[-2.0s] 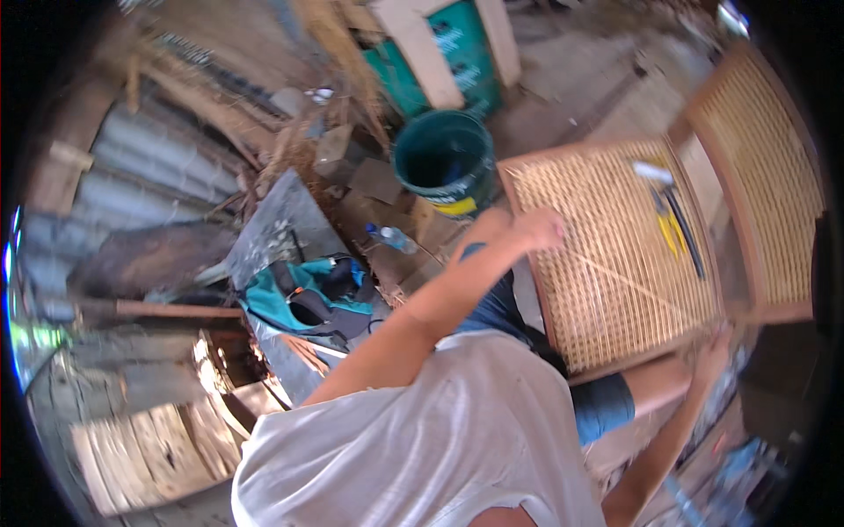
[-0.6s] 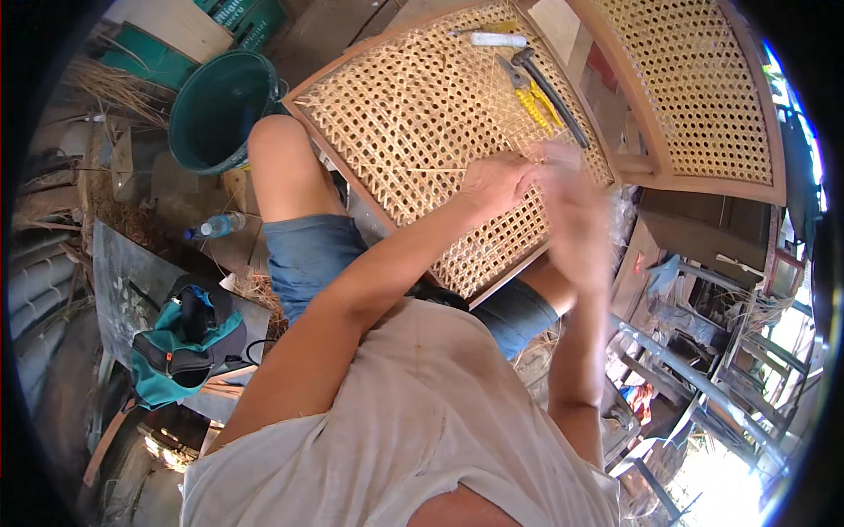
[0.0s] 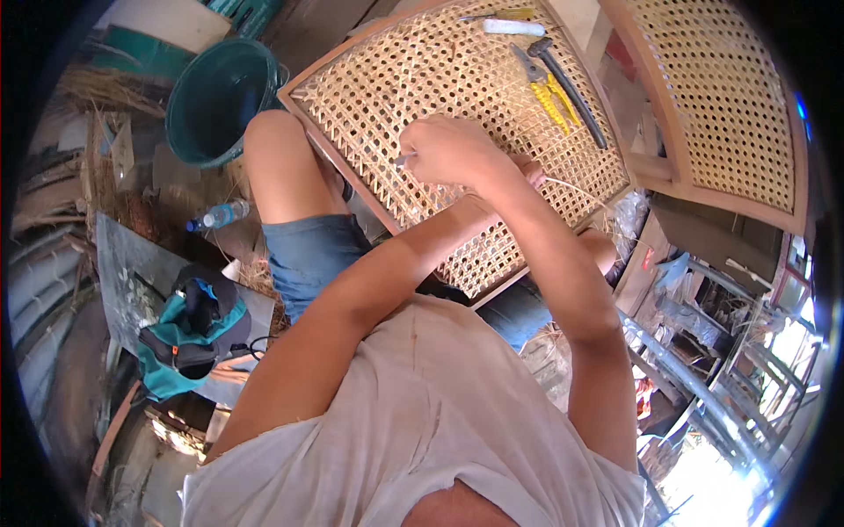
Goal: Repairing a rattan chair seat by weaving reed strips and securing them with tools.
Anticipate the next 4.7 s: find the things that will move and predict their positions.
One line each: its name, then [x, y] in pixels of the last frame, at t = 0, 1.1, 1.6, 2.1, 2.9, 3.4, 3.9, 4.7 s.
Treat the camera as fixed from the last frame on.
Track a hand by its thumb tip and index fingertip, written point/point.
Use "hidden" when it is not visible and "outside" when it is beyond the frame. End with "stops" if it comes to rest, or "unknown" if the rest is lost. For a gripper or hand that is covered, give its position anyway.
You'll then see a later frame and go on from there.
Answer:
thin rattan strip: [570, 186] [301, 132] [426, 165] [394, 152] [439, 170] [513, 180] [523, 182] [537, 184]
small metal knife: [401, 161] [431, 174] [430, 173] [419, 155] [464, 157] [596, 191] [712, 411] [593, 330]
left hand: [538, 177]/[522, 177] [406, 151]/[396, 146] [419, 162]/[409, 152] [418, 159]/[398, 153] [408, 170]/[392, 160] [403, 172]/[409, 163] unknown
right hand: [410, 165]/[412, 159] [448, 197]/[446, 193] [436, 183]/[444, 179] [430, 183]/[439, 176] [471, 179]/[472, 172] [595, 196]/[600, 186] [683, 361]/[692, 342] [637, 418]/[638, 392]

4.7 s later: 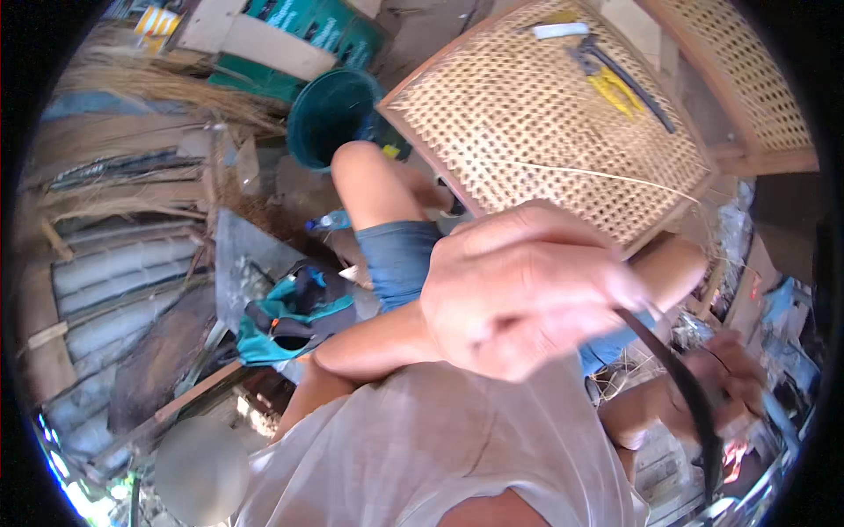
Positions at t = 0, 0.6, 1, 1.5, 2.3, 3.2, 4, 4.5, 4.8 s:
thin rattan strip: [609, 175] [609, 175] [609, 175] [609, 175] [458, 146] [488, 151] [497, 153] [490, 171] [532, 163]
small metal knife: [661, 307] [582, 267] [602, 254] [563, 251] [482, 194] [515, 168] [517, 158] [529, 179] [591, 165]
dark-framed eyeglasses: [679, 382] [519, 262] [475, 64] [475, 72] stops
left hand: [595, 308]/[615, 283] [514, 244]/[520, 243] [476, 82]/[470, 67] [523, 131]/[524, 111] [463, 65]/[479, 69] [486, 147]/[476, 144] [494, 161]/[480, 156] [493, 167]/[487, 157] [489, 164]/[489, 153]
right hand: [707, 414]/[711, 380] [548, 268]/[547, 264] [581, 257]/[582, 242] [558, 274]/[562, 259] [500, 210]/[504, 172] [527, 179]/[528, 177] [524, 184]/[531, 182] [517, 185]/[522, 177] [600, 177]/[600, 167]

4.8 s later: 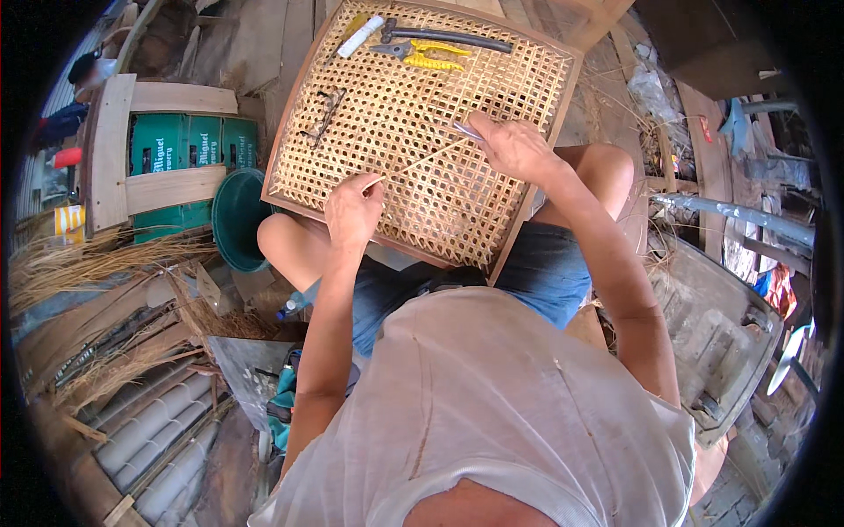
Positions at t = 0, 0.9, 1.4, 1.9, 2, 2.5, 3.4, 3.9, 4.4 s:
thin rattan strip: [419, 161] [517, 95] [401, 139] [405, 173] [404, 175] [397, 176] [382, 180] [438, 152] [471, 132]
small metal knife: [467, 132] [624, 48] [416, 180] [413, 177] [413, 175] [416, 169] [421, 155] [494, 126] hidden
left hand: [380, 185]/[376, 175] [445, 121]/[451, 126] [372, 148]/[372, 144] [385, 170]/[381, 171] [382, 172]/[379, 170] [389, 172]/[385, 171] [347, 167]/[356, 170] [392, 179]/[390, 175] [380, 177]/[378, 168]
right hand: [481, 137]/[476, 128] [568, 45]/[565, 37] [425, 189]/[427, 172] [428, 179]/[429, 177] [421, 176]/[426, 173] [415, 172]/[430, 168] [403, 163]/[407, 163] [521, 124]/[504, 114] [571, 101]/[563, 86]

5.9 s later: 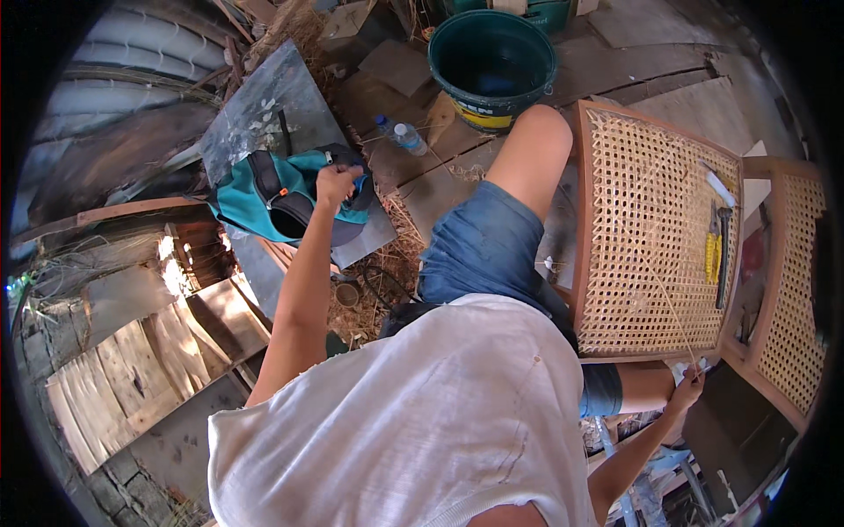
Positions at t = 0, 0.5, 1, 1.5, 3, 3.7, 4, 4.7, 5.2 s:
thin rattan strip: [674, 314] [669, 304] [663, 292] [654, 274] stops
dark-framed eyeglasses: hidden hidden [207, 174] hidden [587, 174] [639, 255] [634, 254] hidden hidden
blue cloth: [357, 186] [336, 173] [249, 134] [740, 339] [669, 225] [660, 242] [660, 247] [678, 245] [680, 225]
left hand: [358, 170]/[352, 179] [304, 163]/[306, 169] [150, 155]/[164, 132] unknown
right hand: [692, 368]/[695, 365] [704, 326]/[728, 327] [668, 295]/[681, 281] [693, 289]/[749, 247] [648, 282]/[674, 261] [609, 332]/[612, 323] [611, 335]/[617, 328] [678, 300]/[692, 296] [665, 256]/[672, 239]

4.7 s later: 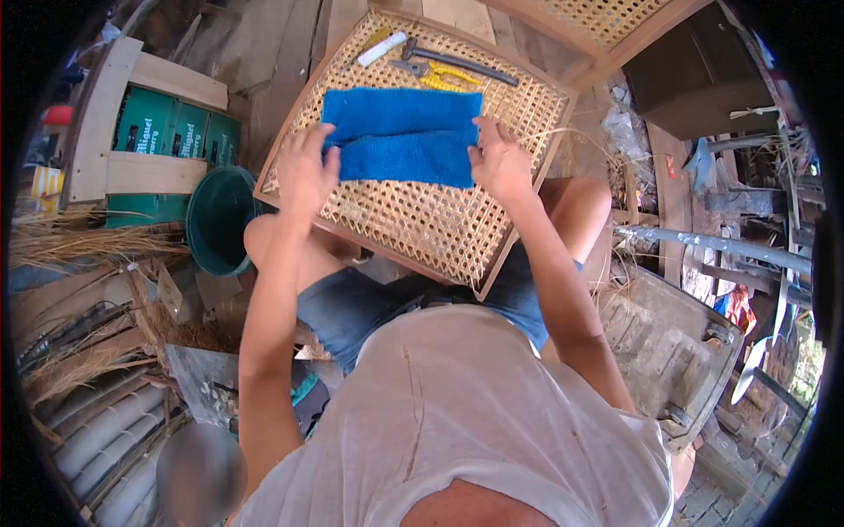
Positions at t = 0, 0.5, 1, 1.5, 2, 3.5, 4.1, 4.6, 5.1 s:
thin rattan strip: [551, 132] [551, 132] [551, 132] [551, 132] [551, 132] [551, 132] [551, 132] [551, 132] [515, 141]
small metal knife: [482, 166] [482, 166] [482, 166] [482, 166] [482, 166] [482, 166] [482, 166] [434, 158] [492, 187]
blue cloth: [401, 137] [391, 119] [372, 108] [395, 97] [345, 130] [282, 363] [276, 370] [271, 376] [279, 367]
left hand: [344, 162]/[340, 139] [368, 157]/[362, 119] [337, 122]/[305, 100] [401, 134]/[398, 103] [384, 118]/[360, 92] [289, 375]/[273, 373] [294, 366]/[281, 357] [272, 375]/[262, 372] [416, 180]/[415, 164]
right hand: [470, 147]/[473, 127] [418, 149]/[408, 131] [422, 126]/[419, 94] [430, 128]/[438, 107] [372, 109]/[365, 77] [408, 204]/[398, 196] [421, 218]/[414, 209] [468, 184]/[464, 173] [511, 202]/[508, 193]

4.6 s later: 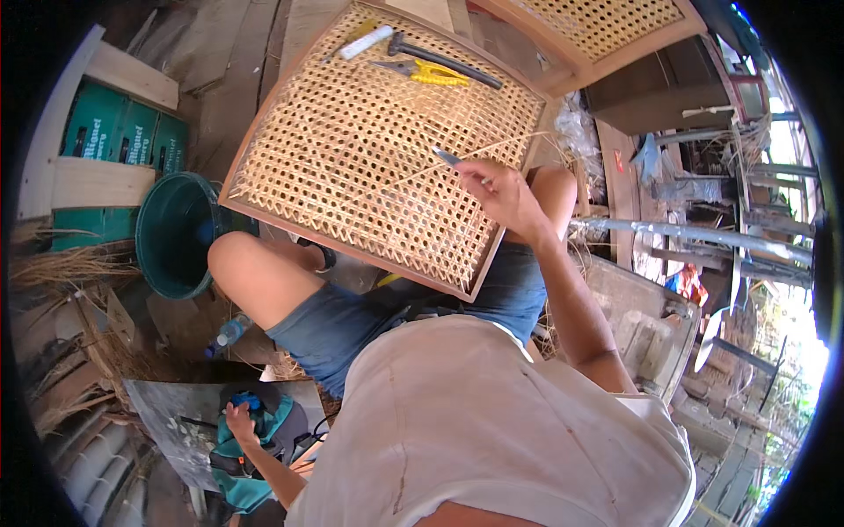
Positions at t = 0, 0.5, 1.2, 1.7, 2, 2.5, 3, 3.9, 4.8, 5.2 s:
thin rattan strip: [475, 152] [498, 150] [385, 16] [396, 181] [402, 180] [404, 183] [419, 177] [440, 178] [498, 139] [487, 169]
small metal knife: [450, 158] [472, 193] [377, 213] [415, 182] [412, 184] [431, 184] [432, 177] [450, 185] [524, 134] [561, 161]
blue cloth: [245, 401] [281, 397] hidden hidden hidden hidden hidden hidden hidden hidden
left hand: [245, 399]/[233, 397] [411, 181]/[407, 164] [358, 65]/[363, 85] [378, 175]/[366, 177] [382, 173]/[371, 173] [377, 175]/[370, 176] [342, 152]/[345, 160] [384, 191]/[379, 181] [366, 193]/[358, 182] [371, 186]/[363, 175]
right hand: [462, 185]/[456, 174] [499, 203]/[497, 194] [397, 220]/[391, 175] [440, 196]/[434, 194] [427, 190]/[428, 188] [433, 193]/[444, 184] [441, 197]/[441, 194] [452, 195]/[448, 191] [525, 143]/[523, 143] [545, 161]/[540, 157]

